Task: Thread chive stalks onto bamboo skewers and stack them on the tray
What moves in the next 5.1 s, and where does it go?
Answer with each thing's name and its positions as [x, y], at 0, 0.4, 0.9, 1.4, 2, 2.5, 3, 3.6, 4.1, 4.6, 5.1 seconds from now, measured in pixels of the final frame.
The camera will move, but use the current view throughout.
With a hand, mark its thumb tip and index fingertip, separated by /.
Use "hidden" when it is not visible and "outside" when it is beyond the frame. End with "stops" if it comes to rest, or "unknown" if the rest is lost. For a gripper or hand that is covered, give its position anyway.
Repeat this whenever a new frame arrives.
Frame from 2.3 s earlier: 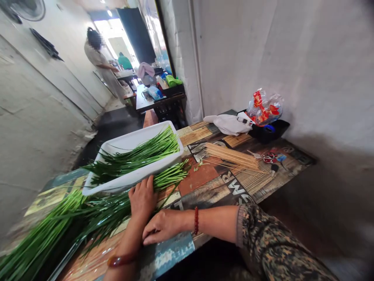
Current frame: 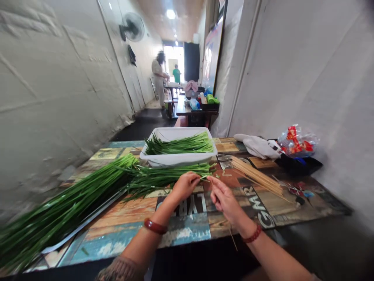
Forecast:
bamboo skewer: [224, 217] [215, 207] [218, 202] [218, 203] [218, 201] [218, 201] [219, 202] [220, 202] [220, 204] [219, 204] [218, 208]
left hand: [200, 179]/[202, 181] [192, 171]/[192, 173] [195, 174]/[196, 176] [195, 175]/[197, 176] [196, 174]/[198, 175] [196, 175]/[198, 175] [196, 176]/[198, 176] [196, 176]/[198, 175] [195, 176]/[195, 178] [196, 177]/[199, 178] [200, 180]/[201, 181]
right hand: [212, 186]/[208, 179] [198, 183]/[192, 177] [200, 178]/[196, 177] [199, 179]/[195, 178] [200, 178]/[195, 177] [201, 179]/[195, 177] [200, 179]/[195, 178] [200, 179]/[198, 173] [200, 179]/[197, 172] [201, 179]/[199, 174] [203, 184]/[203, 179]

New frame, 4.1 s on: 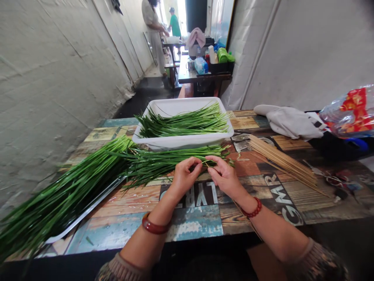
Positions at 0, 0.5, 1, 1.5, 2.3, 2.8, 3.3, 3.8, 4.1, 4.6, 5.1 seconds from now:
bamboo skewer: [234, 201] [233, 202] [232, 207] [243, 211] [252, 214] [254, 216] [242, 190] stops
green chive stalk: [171, 173] [172, 174] [174, 178] [175, 178] [174, 184] [181, 181] [172, 175] [178, 176] stops
left hand: [201, 165]/[202, 167] [204, 167]/[207, 167] [208, 171]/[210, 171] [203, 173]/[207, 167] [209, 170]/[212, 169] [214, 164]/[213, 167] [212, 156]/[214, 157] [211, 157]/[213, 156] [210, 157]/[213, 155] [211, 156]/[214, 156] [210, 157]/[213, 158]
right hand: [209, 169]/[205, 160] [209, 169]/[207, 162] [213, 176]/[212, 168] [221, 172]/[218, 168] [230, 179]/[227, 176] [228, 174]/[226, 175] [216, 159]/[213, 158] [218, 162]/[211, 158] [219, 162]/[212, 158] [219, 163]/[211, 159] [219, 162]/[214, 152]

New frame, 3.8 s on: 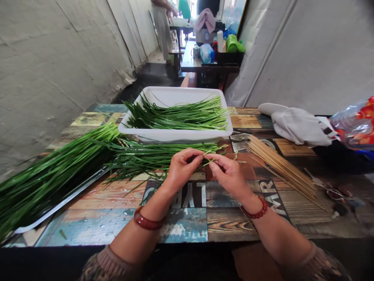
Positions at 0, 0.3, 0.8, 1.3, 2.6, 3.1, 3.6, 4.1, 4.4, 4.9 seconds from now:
bamboo skewer: [234, 199] [234, 198] [235, 197] [234, 197] [230, 199] [227, 202] [243, 205] [241, 209] stops
green chive stalk: [166, 164] [167, 163] [168, 164] [167, 164] [166, 169] [166, 172] hidden hidden hidden hidden
left hand: [204, 157]/[206, 156] [203, 157]/[206, 155] [203, 156]/[207, 156] [202, 157]/[205, 158] [207, 164]/[210, 163] [209, 167]/[213, 167] [208, 174]/[206, 177] [200, 160]/[201, 159] [203, 158]/[203, 162] [210, 162]/[214, 160]
right hand: [210, 164]/[204, 158] [211, 164]/[204, 158] [212, 164]/[204, 159] [212, 164]/[207, 151] [213, 164]/[209, 155] [212, 165]/[213, 158] [223, 171]/[224, 171] [218, 172]/[220, 173] [218, 170]/[215, 171] [220, 169]/[215, 164]

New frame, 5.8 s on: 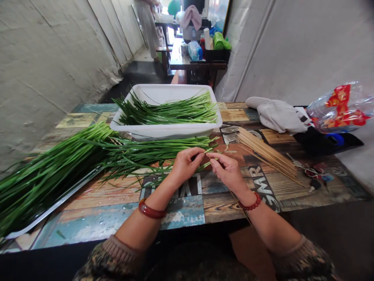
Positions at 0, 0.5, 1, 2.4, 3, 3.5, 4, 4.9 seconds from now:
bamboo skewer: [231, 192] [231, 192] [232, 192] [231, 192] [227, 195] [223, 189] [225, 198] [230, 194]
left hand: [204, 154]/[207, 155] [204, 155]/[208, 155] [203, 155]/[207, 154] [208, 160]/[213, 160] [209, 164]/[212, 160] [203, 157]/[205, 155] [208, 165]/[211, 163] [197, 151]/[198, 152]
right hand: [211, 161]/[206, 156] [212, 161]/[206, 156] [212, 161]/[206, 155] [212, 159]/[213, 156] [213, 159]/[212, 153] [209, 164]/[211, 170] [208, 162]/[210, 164] [210, 160]/[209, 163]

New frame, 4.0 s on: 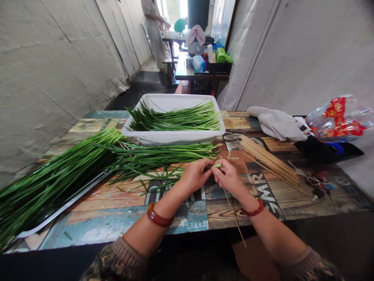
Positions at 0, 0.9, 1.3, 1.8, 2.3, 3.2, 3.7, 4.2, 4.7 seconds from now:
bamboo skewer: [229, 203] [234, 199] [233, 198] [233, 197] [233, 197] [232, 198] [231, 198] [233, 209] [233, 199]
green chive stalk: hidden [170, 162] [174, 166] [174, 168] [174, 168] [174, 170] [173, 170] hidden hidden
left hand: [212, 170]/[215, 168] [202, 156]/[202, 157] [207, 160]/[211, 161] [209, 161]/[210, 163] [208, 161]/[210, 163] [210, 163]/[211, 166] [208, 163]/[214, 163] [210, 166]/[212, 161] [207, 161]/[210, 159]
right hand: [212, 168]/[214, 170] [214, 166]/[213, 168] [215, 165]/[210, 162] [216, 166]/[210, 162] [215, 166]/[209, 162] [215, 166]/[213, 156] [215, 165]/[215, 159] [223, 159]/[217, 156] [215, 164]/[214, 166]

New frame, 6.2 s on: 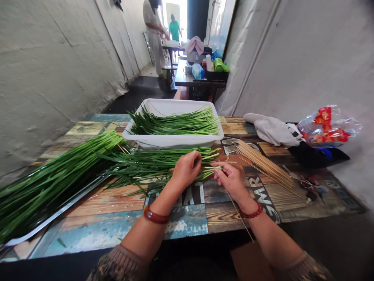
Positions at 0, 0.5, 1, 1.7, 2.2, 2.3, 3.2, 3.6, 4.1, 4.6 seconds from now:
green chive stalk: [167, 165] [174, 166] [176, 167] [176, 168] [176, 169] [176, 169] [175, 169] [176, 170] hidden hidden
left hand: [199, 161]/[202, 161] [205, 162]/[208, 163] [209, 162]/[212, 163] [209, 163]/[212, 163] [209, 163]/[212, 164] [209, 163]/[212, 163] [210, 164]/[212, 165] [211, 165]/[212, 167] [212, 171]/[215, 165] [210, 169]/[211, 166]
right hand: [215, 168]/[211, 166] [219, 166]/[213, 163] [217, 168]/[211, 165] [217, 168]/[212, 164] [217, 168]/[212, 164] [217, 168]/[212, 164] [218, 169]/[216, 156] [217, 168]/[217, 159] [224, 163]/[218, 158] [221, 162]/[215, 163]

